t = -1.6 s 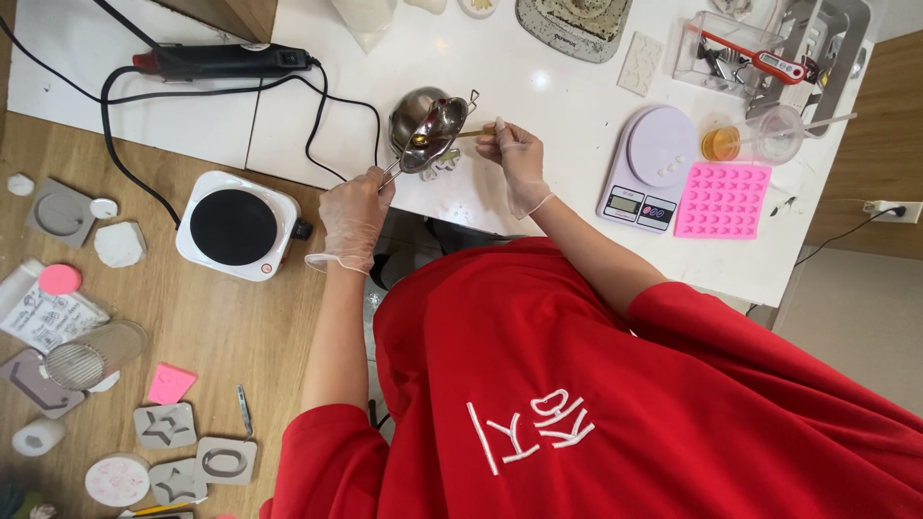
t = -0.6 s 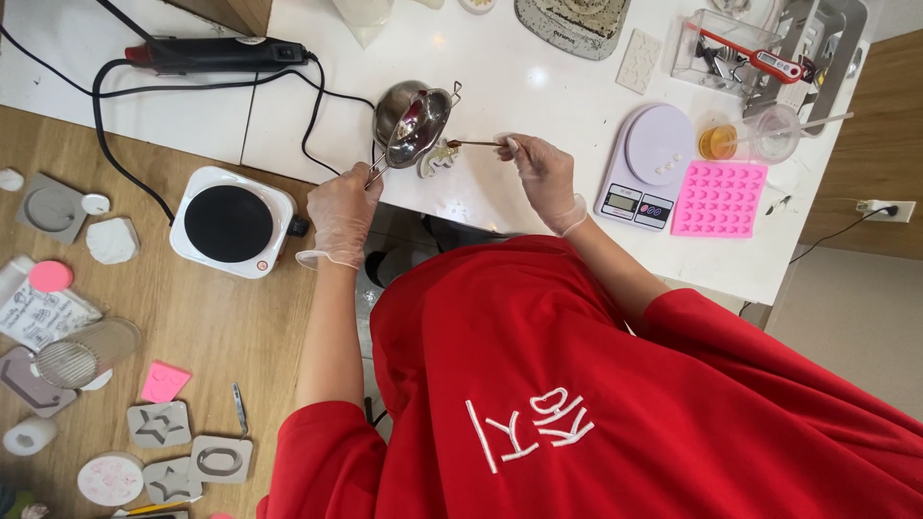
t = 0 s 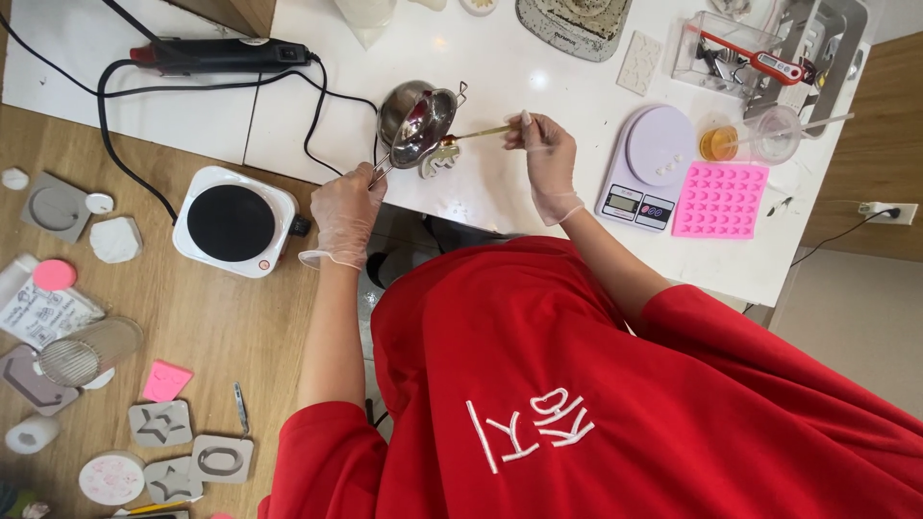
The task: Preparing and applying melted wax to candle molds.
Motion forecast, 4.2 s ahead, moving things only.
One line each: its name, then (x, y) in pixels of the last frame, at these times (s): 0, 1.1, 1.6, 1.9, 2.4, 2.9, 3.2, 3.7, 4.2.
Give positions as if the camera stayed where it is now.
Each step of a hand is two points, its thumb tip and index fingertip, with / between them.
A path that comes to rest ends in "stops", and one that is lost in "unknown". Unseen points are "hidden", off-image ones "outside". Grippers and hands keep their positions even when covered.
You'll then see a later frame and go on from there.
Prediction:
thin gold spoon: (483, 133) (472, 142) (490, 141) (480, 151) (475, 117) (457, 133) (458, 140) (484, 145) (481, 148)
right hand: (527, 115)/(510, 121) (513, 124)/(499, 132) (519, 132)/(507, 134) (499, 153)/(494, 154) (512, 111)/(495, 112) (494, 121)/(480, 127) (497, 126)/(483, 133) (528, 131)/(514, 137) (498, 150)/(494, 149)

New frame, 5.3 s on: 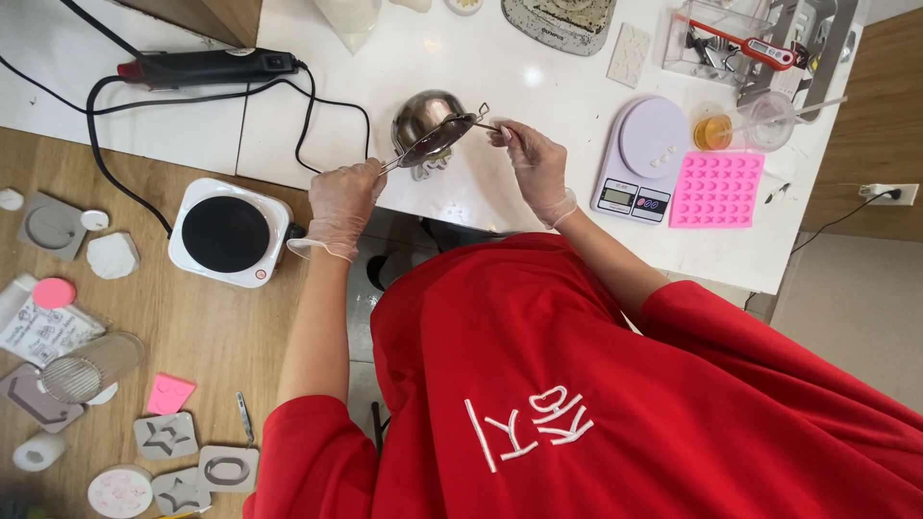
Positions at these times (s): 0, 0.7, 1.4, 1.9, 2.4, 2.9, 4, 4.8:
stainless steel melting pot: (431, 125) (431, 129) (438, 132) (440, 138) (439, 136) (435, 140) (434, 146) (438, 150)
thin gold spoon: (485, 127) (482, 129) (484, 146) (487, 152) (484, 150) (483, 149) (483, 154) (485, 165)
left hand: (383, 170)/(370, 178) (381, 170)/(370, 179) (377, 160)/(367, 179) (370, 163)/(366, 184) (382, 169)/(370, 183) (390, 186)/(372, 200) stops
right hand: (503, 129)/(494, 122) (503, 128)/(496, 123) (507, 156)/(500, 150) (509, 162)/(502, 156) (510, 161)/(505, 156) (512, 161)/(506, 157) (509, 166)/(504, 162) (509, 174)/(506, 170)

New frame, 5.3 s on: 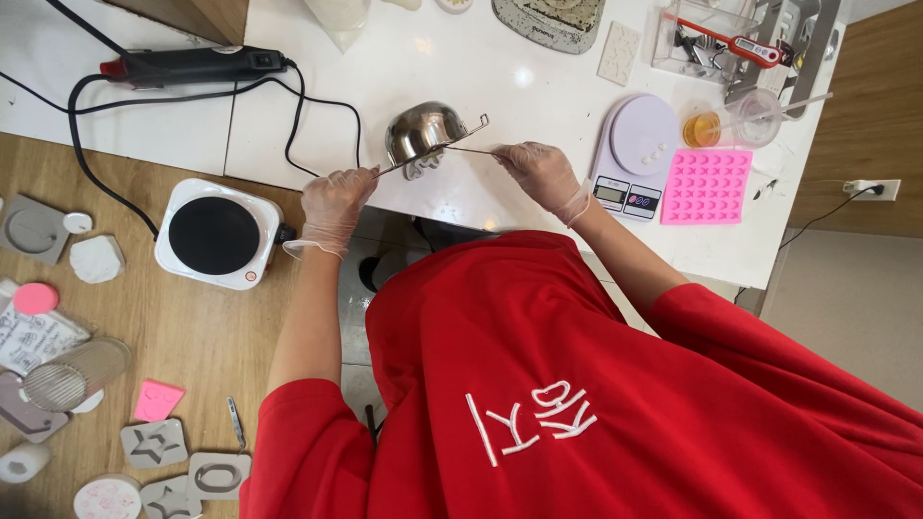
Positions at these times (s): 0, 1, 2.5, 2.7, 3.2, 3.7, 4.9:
right hand: (503, 158)/(498, 154) (500, 158)/(494, 154) (501, 157)/(493, 152) (500, 165)/(490, 158) (499, 162)/(492, 150) (499, 167)/(492, 158) (495, 175)/(487, 168)

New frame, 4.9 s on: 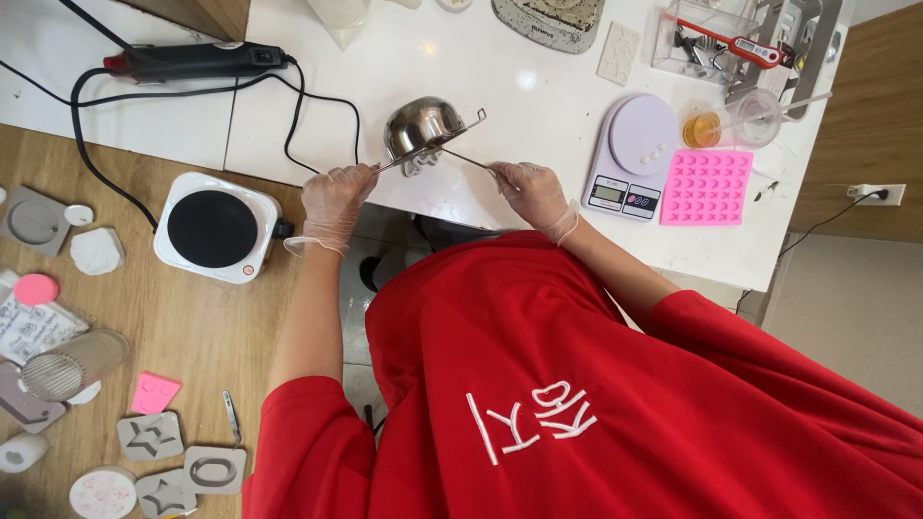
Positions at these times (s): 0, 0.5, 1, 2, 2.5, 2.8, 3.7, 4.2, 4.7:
thin gold spoon: (470, 161) (470, 160) (471, 157) (483, 148) (486, 143) (488, 144) (470, 151) stops
right hand: (499, 175)/(492, 168) (498, 175)/(493, 167) (498, 171)/(492, 164) (506, 162)/(501, 154) (510, 158)/(505, 151) (511, 157)/(505, 151) (494, 159)/(489, 156) (495, 173)/(488, 167) (496, 175)/(489, 169)

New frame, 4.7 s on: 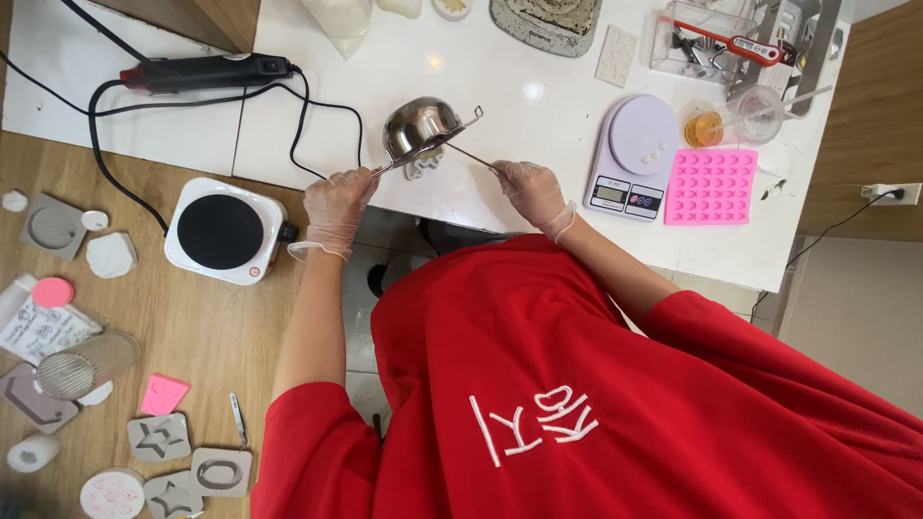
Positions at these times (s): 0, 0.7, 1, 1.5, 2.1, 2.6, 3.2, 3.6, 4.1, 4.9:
stainless steel melting pot: (421, 130) (424, 132) (425, 131) (424, 136) (421, 134) (423, 133) (420, 131) (416, 128) (416, 131) (274, 124)
thin gold spoon: (473, 157) (466, 152) (477, 136) (479, 140) (475, 148) (474, 151) (467, 165) (463, 166) (463, 162) (454, 154)
left hand: (373, 171)/(360, 187) (373, 171)/(361, 187) (375, 172)/(361, 189) (374, 174)/(360, 189) (374, 172)/(359, 191) (376, 173)/(360, 191) (375, 174)/(360, 192) (374, 173)/(358, 191) (372, 174)/(356, 194) (318, 189)/(319, 219)
right hand: (501, 174)/(494, 168) (493, 155)/(484, 154) (495, 138)/(487, 137) (502, 141)/(492, 138) (503, 159)/(493, 153) (497, 165)/(491, 157) (503, 179)/(497, 174) (497, 180)/(491, 175) (497, 179)/(491, 172) (490, 173)/(484, 167)

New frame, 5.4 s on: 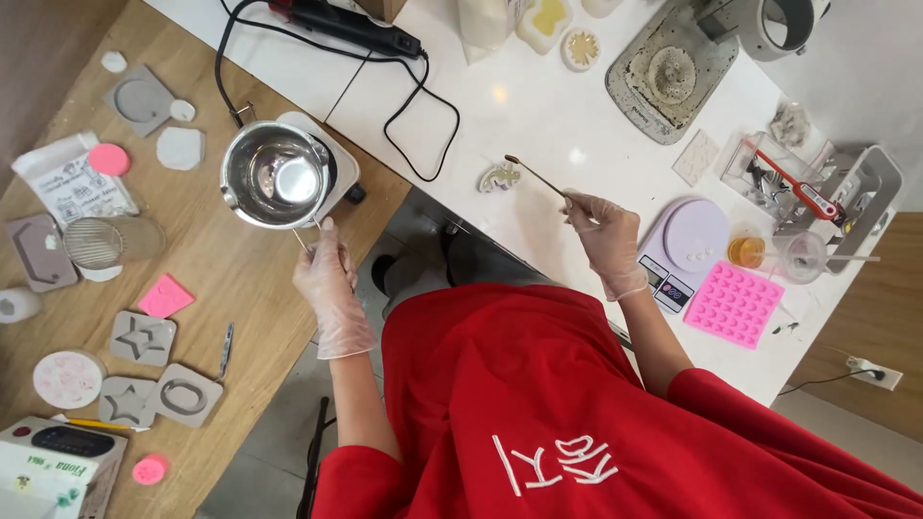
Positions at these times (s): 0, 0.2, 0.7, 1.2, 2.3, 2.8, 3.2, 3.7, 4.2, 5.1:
stainless steel melting pot: (274, 174) (279, 169) (292, 185) (327, 191) stops
thin gold spoon: (545, 182) (541, 176) (540, 178) (553, 179) (575, 188) (573, 185) (564, 192) (563, 196) (568, 189) (573, 183)
left hand: (322, 217)/(328, 248) (326, 213)/(334, 237) (344, 230)/(352, 251) (336, 249)/(297, 258) (533, 218)/(518, 192) (527, 215)/(516, 195) (531, 213)/(519, 191) (528, 210)/(516, 188) (529, 208)/(518, 188) (522, 213)/(513, 188)
right hand: (566, 207)/(564, 197) (564, 199)/(565, 186) (573, 182)/(571, 178) (573, 194)/(574, 186) (584, 194)/(577, 190) (582, 188)/(580, 186) (571, 193)/(569, 192) (578, 197)/(567, 200) (584, 189)/(572, 194) (580, 189)/(582, 187)

